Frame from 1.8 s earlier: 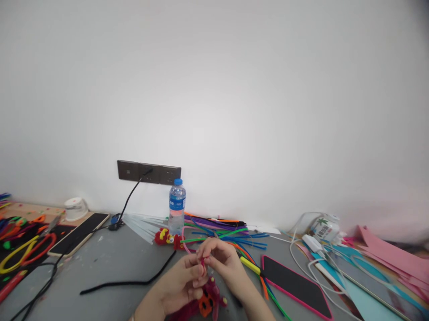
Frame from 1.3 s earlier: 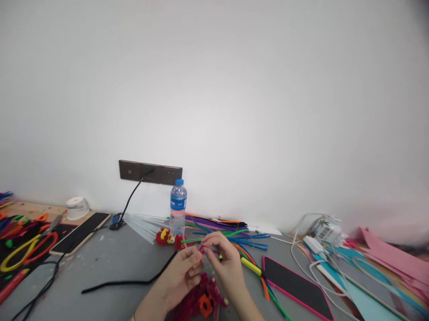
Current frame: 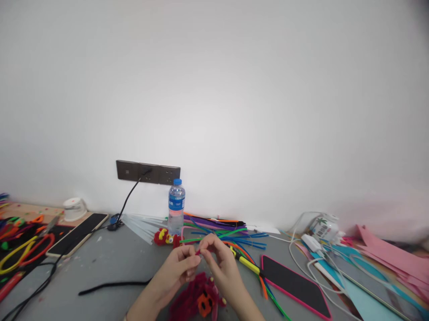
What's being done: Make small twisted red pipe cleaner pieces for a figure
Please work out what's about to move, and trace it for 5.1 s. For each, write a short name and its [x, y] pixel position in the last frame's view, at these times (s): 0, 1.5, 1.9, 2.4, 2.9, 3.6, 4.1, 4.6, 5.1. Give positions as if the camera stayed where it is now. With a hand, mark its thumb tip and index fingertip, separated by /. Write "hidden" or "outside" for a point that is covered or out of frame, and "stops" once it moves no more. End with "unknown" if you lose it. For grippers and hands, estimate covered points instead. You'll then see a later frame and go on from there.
red pipe cleaner length: [198, 252] [193, 244] [196, 246] [198, 245] [197, 253] [196, 250] [197, 251] [197, 248] [194, 259]
left hand: [203, 256]/[190, 265] [192, 245]/[189, 255] [194, 245]/[191, 257] [195, 245]/[196, 248] [194, 255]/[198, 254] [192, 251]/[197, 251] [190, 252]/[192, 255] [185, 273]/[188, 276] [185, 253]/[185, 267]
right hand: [203, 248]/[202, 255] [199, 255]/[195, 259] [201, 251]/[201, 259] [204, 251]/[201, 253] [202, 257]/[199, 259] [198, 251]/[198, 254] [206, 248]/[202, 250] [211, 253]/[200, 251] [211, 257]/[199, 258]

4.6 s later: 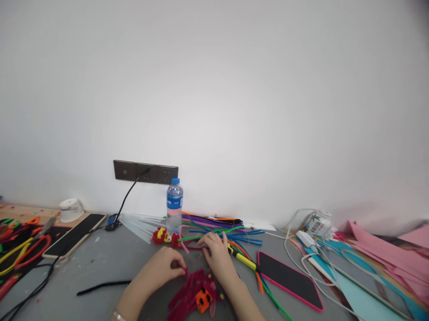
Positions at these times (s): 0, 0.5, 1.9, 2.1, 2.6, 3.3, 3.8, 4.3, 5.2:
red pipe cleaner length: [195, 246] [192, 257] [195, 243] [193, 242] [198, 247] [198, 244] [200, 246] [200, 247] [202, 251]
left hand: [183, 271]/[187, 273] [184, 251]/[183, 265] [185, 243]/[187, 244] [182, 237]/[184, 237] [184, 237]/[186, 238] [197, 247]/[192, 253] [200, 256]/[193, 258] [199, 257]/[193, 259] [205, 262]/[197, 262]
right hand: [209, 251]/[198, 249] [209, 255]/[197, 256] [205, 240]/[202, 248] [202, 242]/[200, 251] [196, 244]/[194, 257] [204, 236]/[202, 246] [206, 237]/[204, 249] stops

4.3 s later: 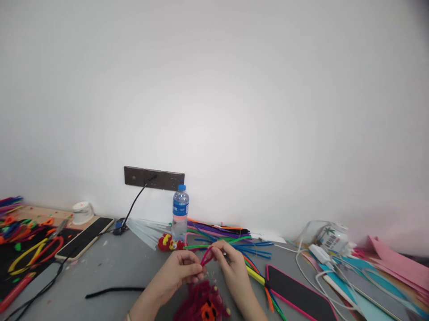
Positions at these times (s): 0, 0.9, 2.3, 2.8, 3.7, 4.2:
yellow and black pliers: [252, 273] [252, 273] [252, 273] [252, 273] [233, 267] [231, 253]
red pipe cleaner length: [206, 256] [208, 261] [211, 266] [208, 267] [197, 246] [189, 238]
left hand: [205, 267]/[199, 268] [211, 272]/[203, 272] [211, 282]/[204, 280] [210, 277]/[210, 285] [195, 250]/[191, 256] [188, 244]/[186, 251]
right hand: [213, 246]/[211, 256] [212, 248]/[212, 259] [213, 254]/[209, 257] [208, 252]/[205, 264] [238, 285]/[239, 264] [236, 249]/[225, 257]

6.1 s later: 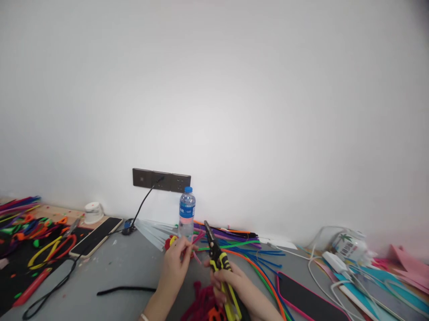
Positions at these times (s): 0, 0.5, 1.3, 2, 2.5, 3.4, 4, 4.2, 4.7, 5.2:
yellow and black pliers: [220, 267] [241, 259] [251, 270] stops
red pipe cleaner length: [198, 239] [208, 258] [208, 259] [213, 266] [209, 261] [211, 252] [206, 257] stops
short red pipe cleaner piece: hidden [210, 261] [208, 277] stops
left hand: [190, 244]/[192, 254] [200, 260]/[202, 265] [206, 261]/[206, 259] [215, 272]/[208, 278] [210, 261]/[204, 271] [199, 277]/[201, 280] [205, 263]/[206, 261] [205, 263]/[207, 260] [204, 261]/[206, 255] [204, 260]/[205, 256]
right hand: [216, 274]/[208, 262] [235, 263]/[239, 251] [210, 258]/[210, 258] [212, 258]/[212, 262] [210, 257]/[212, 261] [217, 250]/[217, 251] [210, 255]/[215, 259] [208, 255]/[214, 259] [207, 257]/[211, 263] [206, 258]/[211, 264]

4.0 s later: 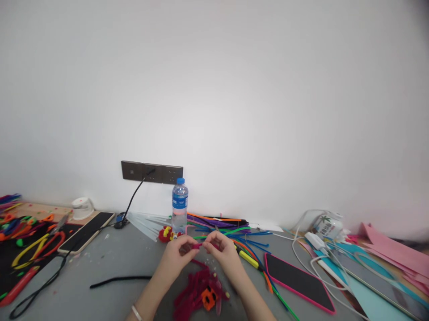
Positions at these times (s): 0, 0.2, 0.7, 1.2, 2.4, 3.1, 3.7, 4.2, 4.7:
red pipe cleaner length: [199, 245] [198, 246] [199, 243] [199, 244] [201, 252] [206, 265] [202, 266] [201, 273] [204, 253]
left hand: [198, 250]/[199, 249] [198, 250]/[200, 248] [197, 248]/[199, 243] [197, 247]/[198, 244] [201, 249]/[198, 251] [206, 264]/[203, 264] [204, 263]/[201, 262] [203, 272]/[200, 268] [195, 264]/[189, 257]
right hand: [203, 242]/[207, 246] [201, 243]/[206, 246] [200, 245]/[204, 250] [199, 246]/[204, 251] [201, 253]/[204, 255] [205, 271]/[208, 271] [201, 272]/[206, 271] [202, 279]/[203, 278] [206, 260]/[208, 260]

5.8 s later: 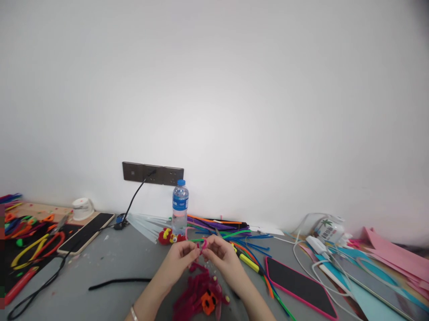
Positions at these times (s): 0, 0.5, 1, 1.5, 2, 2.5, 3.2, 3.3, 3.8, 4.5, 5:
red pipe cleaner length: [203, 246] [204, 252] [202, 251] [202, 250] [201, 248] [199, 244] [200, 245] [200, 246] [199, 247] [211, 266] [211, 281]
left hand: [203, 248]/[198, 260] [207, 264]/[199, 275] [202, 253]/[200, 251] [201, 252]/[200, 254] [200, 249]/[200, 251] [199, 244]/[199, 248] [199, 242]/[197, 250] [199, 242]/[197, 251] [203, 247]/[199, 256] [212, 269]/[210, 273] [215, 294]/[214, 294]
right hand: [202, 249]/[206, 251] [200, 257]/[204, 257] [203, 247]/[207, 252] [204, 247]/[208, 256] [204, 246]/[207, 254] [203, 250]/[206, 257] [207, 249]/[207, 262] [205, 251]/[205, 264] [206, 252]/[209, 259] [215, 269]/[216, 268] [214, 288]/[216, 281]

